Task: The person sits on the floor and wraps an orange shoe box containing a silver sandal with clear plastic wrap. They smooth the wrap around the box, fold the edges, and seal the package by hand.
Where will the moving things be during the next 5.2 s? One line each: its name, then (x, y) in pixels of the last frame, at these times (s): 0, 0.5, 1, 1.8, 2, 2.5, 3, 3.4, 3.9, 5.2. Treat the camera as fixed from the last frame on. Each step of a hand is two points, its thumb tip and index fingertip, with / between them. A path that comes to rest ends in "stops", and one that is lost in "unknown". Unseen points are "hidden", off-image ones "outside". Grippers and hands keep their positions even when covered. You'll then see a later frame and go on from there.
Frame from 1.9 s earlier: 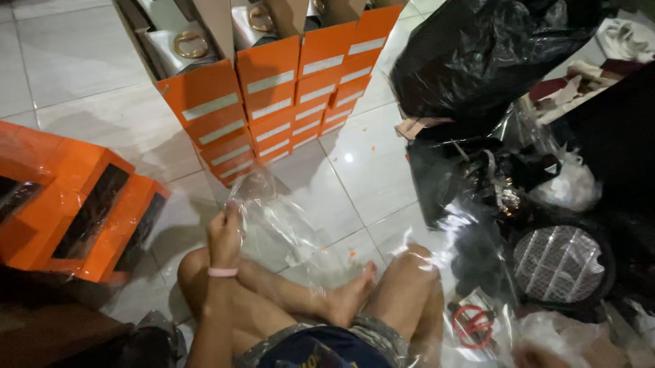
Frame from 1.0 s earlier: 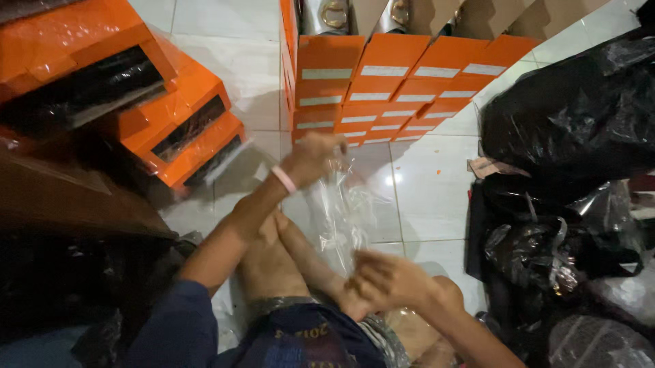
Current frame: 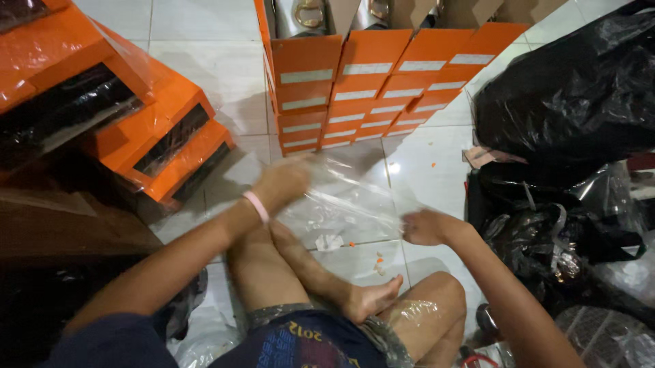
clear plastic wrap: (348, 199) (320, 219) (359, 257) stops
stack of orange shoe boxes with silver sandal: (305, 63) (305, 63) (283, 3) (279, 26) (275, 16) (322, 86) (426, 192) (424, 192) (420, 183) (433, 183)
left hand: (306, 193)/(305, 191) (266, 217)/(269, 208) (272, 205)/(263, 197) (268, 207)/(259, 201) (265, 206)/(256, 200) (266, 211)/(259, 206) (321, 207)/(314, 176) (344, 212)/(340, 188) (345, 208)/(328, 196) (339, 192)/(333, 181)
right hand: (397, 233)/(399, 227) (350, 198)/(342, 191) (315, 112)/(322, 100) (271, 131)/(281, 131) (265, 129)/(285, 128) (308, 195)/(329, 172) (395, 259)/(400, 240) (390, 256)/(397, 234) (387, 242)/(392, 227) (454, 215)/(438, 206)

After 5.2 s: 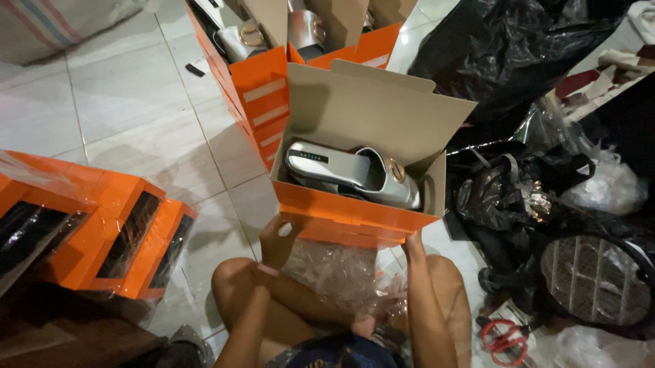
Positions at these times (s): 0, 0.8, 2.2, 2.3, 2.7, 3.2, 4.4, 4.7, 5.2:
clear plastic wrap: (338, 276) (338, 276) (338, 276) (338, 276) (338, 276) (338, 276) (370, 316) (388, 303) (388, 310)
left hand: (300, 221)/(292, 214) (302, 211)/(289, 181) (300, 177)/(315, 157) (322, 198)/(344, 193) (351, 213)/(356, 200) (332, 128)/(325, 115) (353, 335)/(388, 287) (327, 273)/(330, 263) (392, 301)/(389, 264)
right hand: (412, 201)/(397, 198) (448, 215)/(452, 179) (411, 206)/(409, 205) (412, 211)/(403, 211) (410, 203)/(411, 180) (397, 191)/(413, 149) (415, 338)/(402, 341) (511, 325)/(494, 312) (386, 337)/(396, 304)

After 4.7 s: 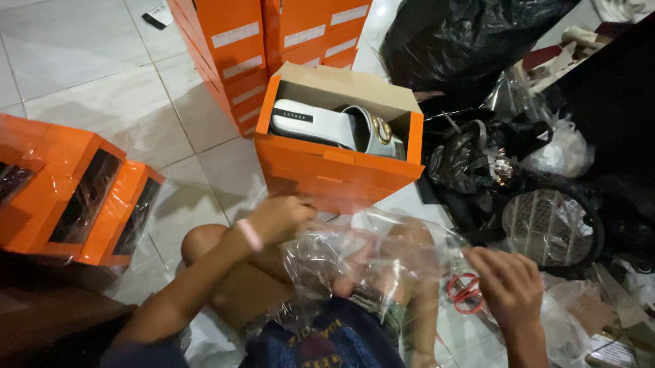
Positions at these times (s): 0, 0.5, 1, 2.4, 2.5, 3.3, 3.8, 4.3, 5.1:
clear plastic wrap: (368, 256) (369, 251) (304, 258) (324, 191) (329, 184) (342, 170) (345, 184) (340, 195) (339, 189)
left hand: (309, 227)/(312, 218) (380, 236)/(378, 200) (312, 201)/(331, 167) (267, 86)/(265, 93) (270, 73)/(264, 75) (270, 72)/(269, 92) (276, 108)/(275, 101) (262, 113)/(269, 113) (268, 143)/(265, 145)
right hand: (483, 265)/(468, 254) (373, 274)/(384, 239) (371, 299)/(377, 292) (428, 132)/(424, 144) (429, 116)/(428, 121) (421, 107)/(405, 108) (416, 128)/(402, 131) (404, 160)/(391, 162) (394, 173)/(383, 171)

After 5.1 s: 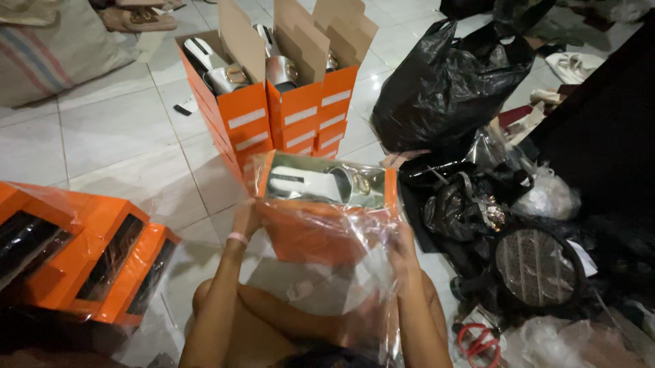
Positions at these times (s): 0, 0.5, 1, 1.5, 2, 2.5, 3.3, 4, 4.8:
clear plastic wrap: (338, 240) (356, 236) (345, 141) (347, 165) (357, 174) (334, 187) (327, 186) (333, 180) (332, 176)
left hand: (274, 203)/(271, 205) (275, 232)/(281, 221) (252, 116)/(265, 121) (269, 191)/(271, 198) (281, 164)/(287, 165) (247, 177)/(251, 172) (250, 195)/(247, 196) (272, 192)/(264, 196) (283, 198)/(278, 187)
right hand: (387, 223)/(378, 223) (396, 249)/(432, 226) (446, 129)/(437, 120) (391, 213)/(383, 212) (391, 211)/(384, 210) (418, 213)/(405, 192) (392, 211)/(392, 195) (382, 212)/(382, 209) (375, 211)/(373, 202)

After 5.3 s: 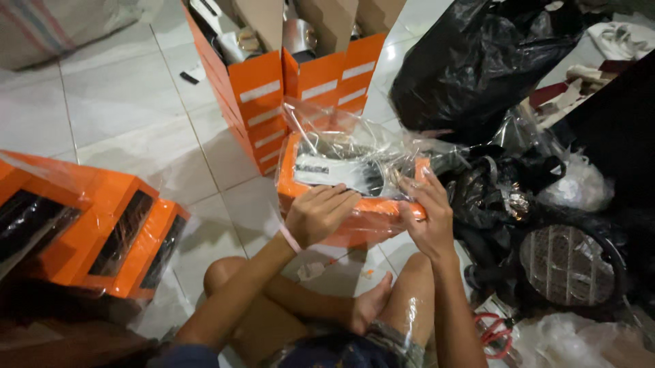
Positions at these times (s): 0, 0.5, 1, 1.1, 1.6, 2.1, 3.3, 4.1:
left hand: (349, 205)/(355, 194) (329, 178)/(312, 141) (308, 181)/(319, 160) (307, 179)/(318, 154) (279, 185)/(285, 182) (288, 162)/(292, 174) (271, 186)/(282, 201) (277, 172)/(276, 170)
right hand: (404, 201)/(402, 184) (398, 204)/(411, 181) (406, 200)/(413, 170) (409, 201)/(419, 170) (411, 206)/(405, 200) (422, 198)/(412, 196) (402, 218)/(399, 219) (418, 206)/(415, 191)

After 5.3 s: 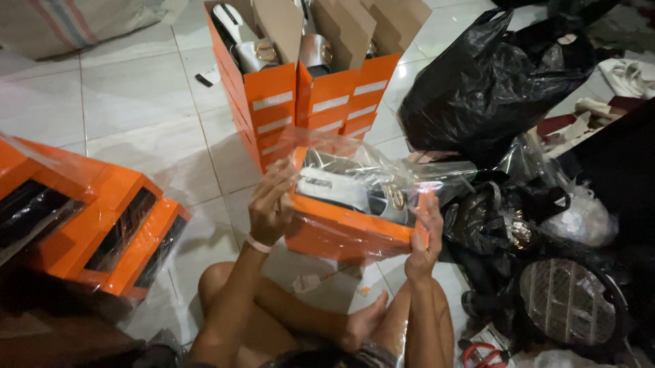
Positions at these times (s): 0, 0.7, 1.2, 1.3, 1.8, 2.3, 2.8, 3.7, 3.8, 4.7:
clear plastic wrap: (366, 179) (367, 180) (367, 173) (371, 174) (374, 147) (383, 144) (367, 177) (361, 180) (366, 186) (366, 199)
left hand: (283, 188)/(293, 174) (292, 187)/(292, 180) (277, 204)/(300, 203) (267, 198)/(293, 200) (288, 114)/(290, 108) (261, 183)/(264, 174) (288, 221)/(295, 220) (303, 177)/(311, 175) (298, 188)/(305, 188) (290, 218)/(293, 226)
right hand: (417, 230)/(415, 209) (435, 233)/(429, 202) (412, 227)/(396, 217) (418, 227)/(402, 213) (493, 169)/(491, 167) (471, 202)/(452, 184) (396, 230)/(399, 219) (407, 223)/(395, 218) (405, 227)/(394, 221) (401, 246)/(396, 242)

